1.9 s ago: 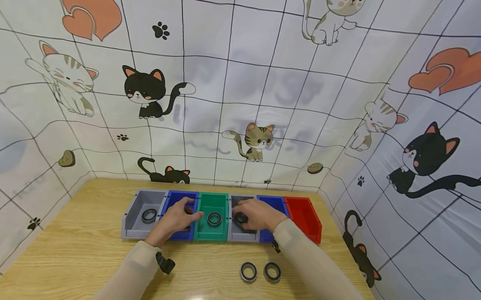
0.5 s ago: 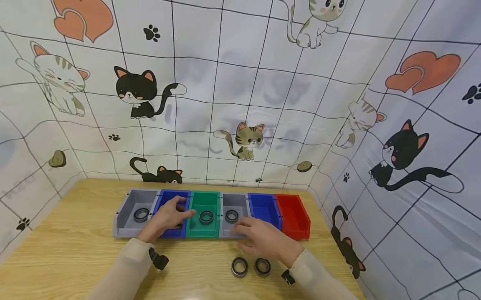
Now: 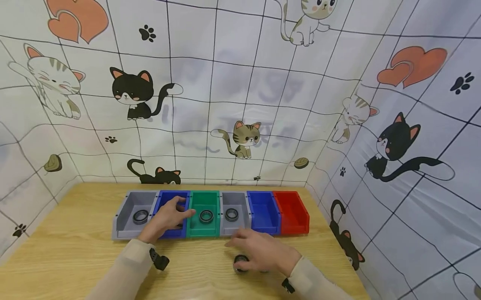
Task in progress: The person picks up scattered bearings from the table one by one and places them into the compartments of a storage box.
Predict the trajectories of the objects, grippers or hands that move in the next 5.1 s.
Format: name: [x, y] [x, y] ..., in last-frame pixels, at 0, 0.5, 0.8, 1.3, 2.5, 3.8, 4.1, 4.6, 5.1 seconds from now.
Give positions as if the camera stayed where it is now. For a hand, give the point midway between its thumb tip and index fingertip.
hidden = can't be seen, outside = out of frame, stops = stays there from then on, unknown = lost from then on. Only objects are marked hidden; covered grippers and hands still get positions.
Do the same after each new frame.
black and steel ring bearing: [241, 264] [241, 263] [242, 264] [241, 264] [245, 252] [260, 218] [262, 213] stops
right hand: [232, 258] [232, 269] [234, 271] [238, 274] [241, 260] [257, 223] [259, 218] [262, 213] [260, 213]

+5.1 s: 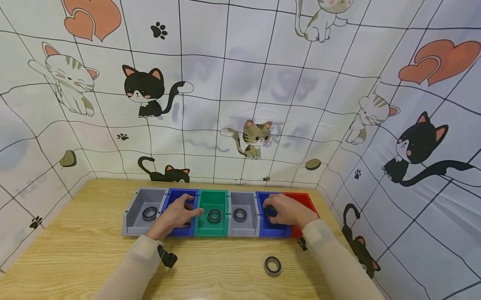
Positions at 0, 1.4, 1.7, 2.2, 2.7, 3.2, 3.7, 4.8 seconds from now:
black and steel ring bearing: [273, 266] [273, 266] [273, 266] [273, 266] [273, 267] [272, 267] [273, 267] [277, 254]
right hand: [269, 215] [272, 220] [275, 230] [266, 262] [269, 276] [269, 276] [269, 275] [273, 262]

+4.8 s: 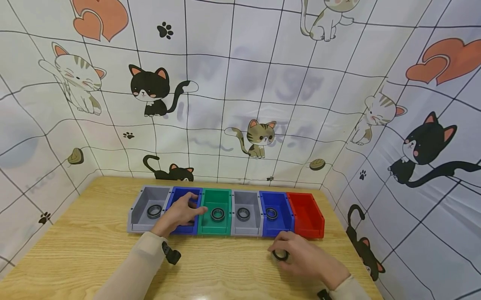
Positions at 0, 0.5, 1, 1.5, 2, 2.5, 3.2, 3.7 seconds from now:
black and steel ring bearing: [280, 253] [284, 243] [290, 233] [294, 224] [300, 215] [306, 211] [301, 214] [301, 215]
right hand: [277, 261] [281, 250] [286, 237] [290, 228] [296, 219] [301, 213] [300, 218] [300, 217]

